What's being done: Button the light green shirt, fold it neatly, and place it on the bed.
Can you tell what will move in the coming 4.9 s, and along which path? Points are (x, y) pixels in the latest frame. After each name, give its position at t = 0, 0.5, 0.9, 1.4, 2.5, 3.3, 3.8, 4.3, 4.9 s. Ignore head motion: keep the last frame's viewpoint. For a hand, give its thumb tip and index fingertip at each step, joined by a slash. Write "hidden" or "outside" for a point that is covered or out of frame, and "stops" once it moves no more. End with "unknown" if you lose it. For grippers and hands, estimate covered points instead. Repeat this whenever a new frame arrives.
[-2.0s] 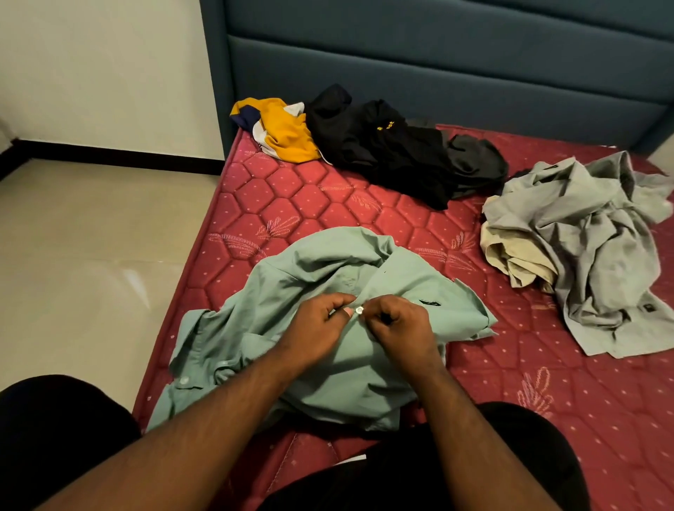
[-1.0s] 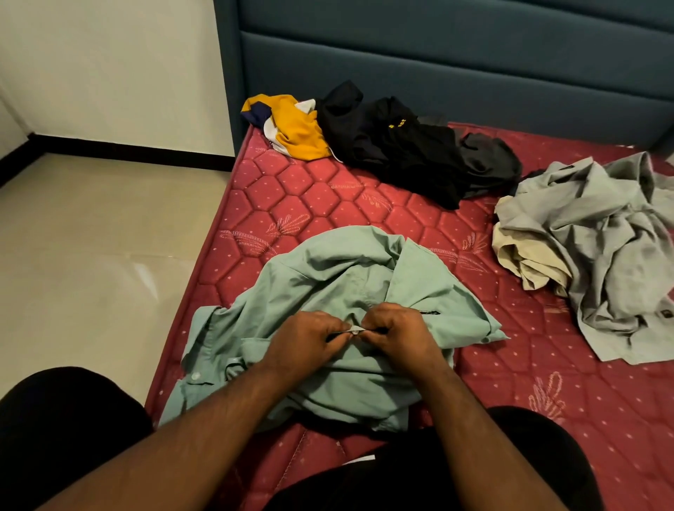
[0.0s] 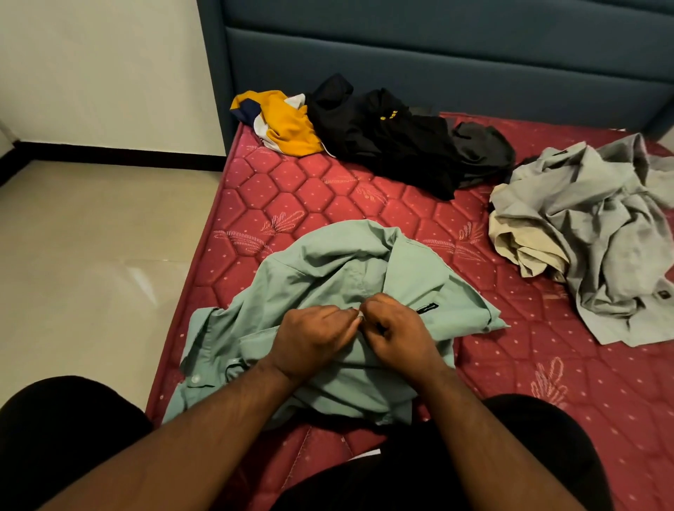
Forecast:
light green button-up shirt: (350, 316) (347, 316) (343, 323) (353, 331) (357, 325) (355, 327) (358, 330) (360, 331) (365, 324)
left hand: (358, 310)/(350, 316) (348, 324)/(337, 323) (320, 322)/(320, 310) (369, 302)/(355, 306) (373, 299)/(371, 296) (369, 307)/(373, 302) (367, 306)/(375, 302) (370, 302)/(376, 298) (364, 324)/(345, 337)
right hand: (363, 318)/(371, 327) (354, 322)/(357, 324) (390, 317)/(382, 314) (388, 314)/(384, 309) (384, 306)/(379, 301) (382, 298)/(382, 307) (383, 303)/(384, 310) (381, 305)/(379, 302) (412, 285)/(415, 287)

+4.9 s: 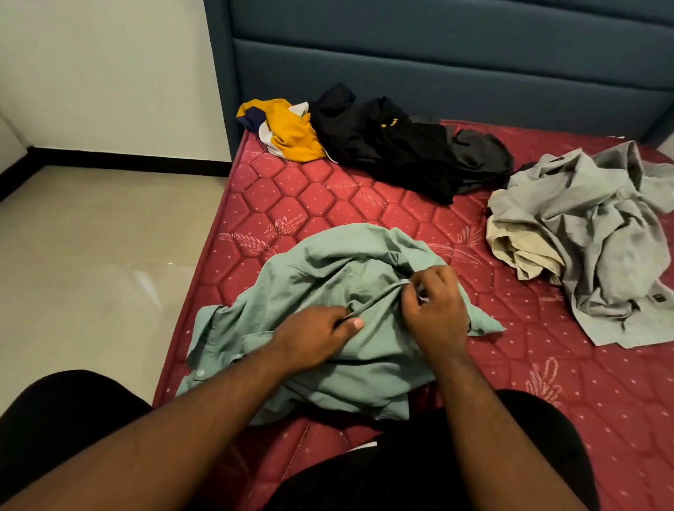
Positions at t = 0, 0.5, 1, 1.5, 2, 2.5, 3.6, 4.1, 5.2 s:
light green button-up shirt: (363, 321) (347, 327) (329, 321) (342, 294) outside (304, 218) (322, 233) (325, 242) (337, 150)
left hand: (362, 321)/(344, 334) (314, 289)/(331, 288) (285, 273)/(268, 235) (310, 172)/(315, 173) outside (274, 281)/(272, 275) (255, 290)/(251, 284) (254, 313)/(248, 295) (183, 121)/(196, 119)
right hand: (408, 285)/(412, 287) (437, 308)/(440, 296) (403, 318)/(398, 304) (428, 219)/(424, 209) (505, 49)/(517, 34) (384, 286)/(383, 287) (448, 308)/(455, 279) (408, 316)/(407, 294) (511, 107)/(494, 99)

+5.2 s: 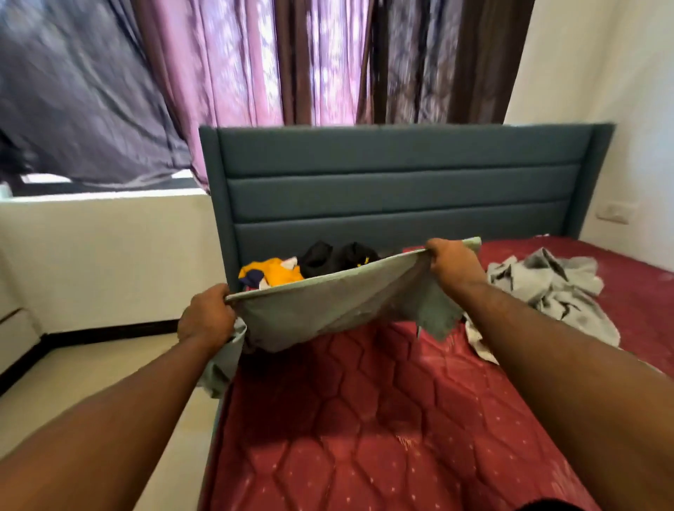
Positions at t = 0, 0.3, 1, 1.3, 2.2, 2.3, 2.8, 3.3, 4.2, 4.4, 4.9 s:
light green button-up shirt: (332, 306) (330, 301) (352, 400) (359, 253) (374, 350) (372, 350) (369, 352) (362, 358) (355, 355) (365, 349) (382, 363)
left hand: (222, 307)/(230, 303) (222, 269)/(225, 265) (226, 349)/(202, 334) (250, 116)/(235, 115) (322, 454)/(311, 437) (334, 431)/(317, 420) (295, 484)/(286, 477) (249, 447)/(246, 446) (363, 431)/(372, 401) (373, 428)/(385, 396) (415, 461)/(404, 429)
right hand: (438, 260)/(427, 255) (456, 223)/(446, 226) (496, 296)/(500, 313) (497, 146)/(488, 147) (475, 392)/(464, 375) (480, 410)/(481, 399) (375, 431)/(370, 421) (303, 485)/(311, 478) (470, 420)/(470, 415) (495, 404)/(497, 409) (551, 438)/(549, 442)

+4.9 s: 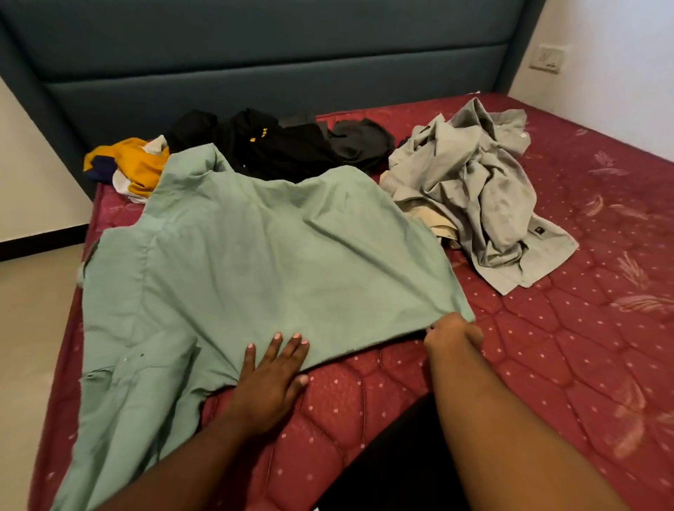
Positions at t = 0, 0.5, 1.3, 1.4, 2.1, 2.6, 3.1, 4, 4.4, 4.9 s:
light green button-up shirt: (274, 269) (270, 279) (253, 287) (251, 290) (252, 293) (253, 294) (254, 279) (265, 274) (269, 275) (261, 271)
left hand: (311, 377)/(304, 338) (218, 393)/(173, 353) (68, 403)/(56, 406) (63, 426)/(49, 431) (215, 433)/(218, 373) (227, 418)/(230, 378) (334, 283)/(330, 259) (346, 278)/(335, 266) (346, 278)/(335, 264) (349, 279)/(333, 250)
right hand: (458, 319)/(455, 321) (332, 363)/(352, 312) (324, 359)/(295, 334) (325, 361)/(295, 339) (372, 350)/(356, 309) (408, 359)/(415, 344) (391, 263)/(388, 266) (365, 207)/(373, 211) (392, 180)/(402, 172) (403, 272)/(420, 253)

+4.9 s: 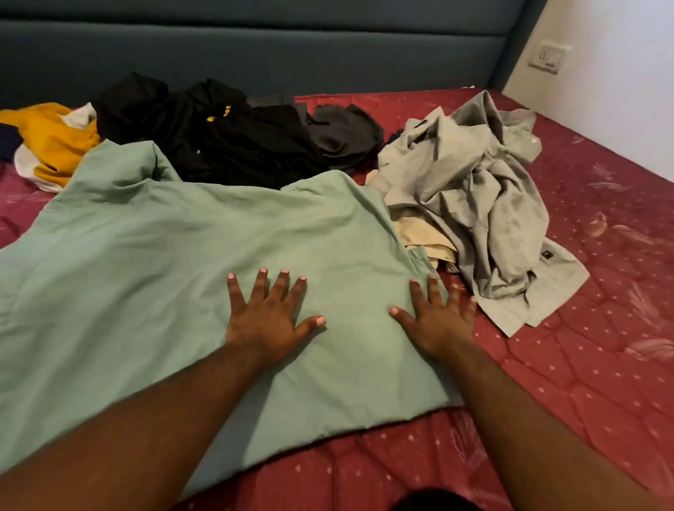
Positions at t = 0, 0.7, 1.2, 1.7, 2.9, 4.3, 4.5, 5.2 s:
light green button-up shirt: (205, 300) (212, 305) (246, 301) (237, 296) (176, 347) (213, 333) (207, 344) (192, 344)
left hand: (322, 315)/(303, 273) (388, 371)/(368, 320) (409, 363)/(392, 312) (390, 376)/(369, 314) outside outside outside outside
right hand: (391, 305)/(411, 277) (437, 324)/(436, 316) (416, 290)/(416, 282) (421, 315)/(437, 294) (336, 445)/(323, 405) (328, 388)/(335, 346) (318, 400)/(329, 354) (286, 452)/(252, 390)

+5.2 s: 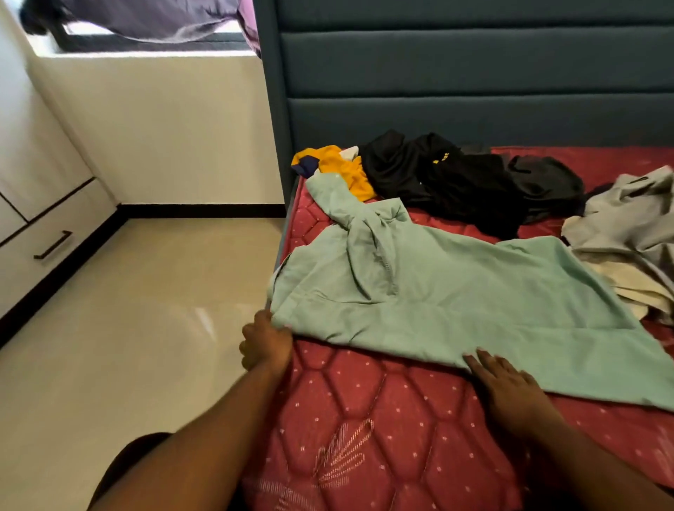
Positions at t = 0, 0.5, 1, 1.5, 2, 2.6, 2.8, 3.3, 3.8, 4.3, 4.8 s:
light green button-up shirt: (442, 300) (434, 295) (435, 293) (434, 293) (441, 291) (445, 293) (445, 294) (441, 288) (429, 292) (425, 289) (420, 287)
left hand: (286, 329)/(271, 317) (339, 298)/(343, 283) (424, 303)/(410, 297) (473, 377)/(467, 351) (474, 382)/(483, 357) (531, 372)/(526, 341) (525, 373)/(527, 343) (467, 357)/(453, 325) (352, 349)/(352, 314) (343, 325)/(339, 307) (350, 315)/(348, 294)
right hand: (488, 399)/(467, 348) (478, 336)/(480, 333) (604, 337)/(602, 331) (662, 375)/outside outside (579, 367)/(582, 338) (574, 348)/(578, 319) (466, 355)/(463, 322) (392, 361)/(389, 328) (373, 267)/(382, 253) (405, 282)/(409, 271)

